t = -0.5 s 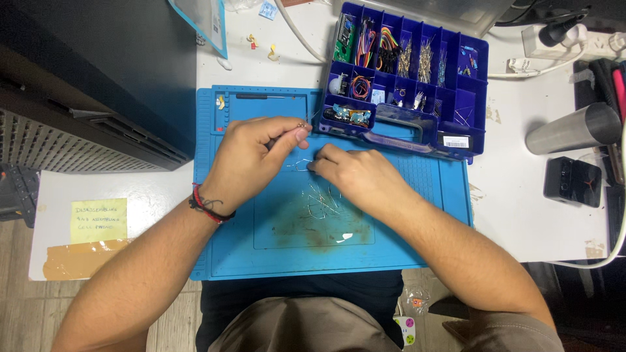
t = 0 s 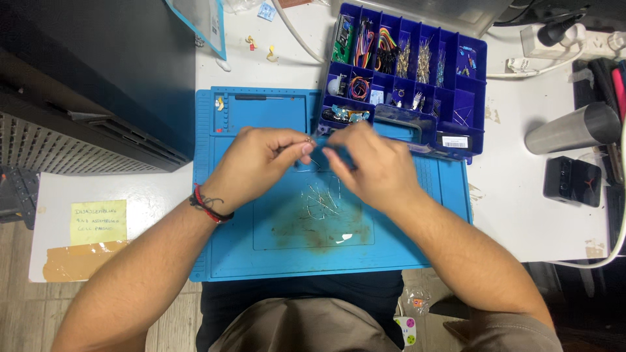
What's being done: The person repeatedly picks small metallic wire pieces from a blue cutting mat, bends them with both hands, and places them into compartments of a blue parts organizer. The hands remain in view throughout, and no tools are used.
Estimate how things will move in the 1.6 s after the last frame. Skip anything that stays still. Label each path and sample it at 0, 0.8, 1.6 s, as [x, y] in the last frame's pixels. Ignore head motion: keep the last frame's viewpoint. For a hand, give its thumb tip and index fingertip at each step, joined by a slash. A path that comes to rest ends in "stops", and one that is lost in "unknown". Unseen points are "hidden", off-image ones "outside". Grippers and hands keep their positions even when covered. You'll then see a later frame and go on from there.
small bunch of thin wire pieces: [314, 140] [322, 153] hidden
left hand: [305, 147]/[314, 152] [315, 166]/[321, 159] [302, 146]/[303, 148]
right hand: [328, 152]/[328, 143] [328, 153]/[337, 156] [406, 38]/[420, 44]

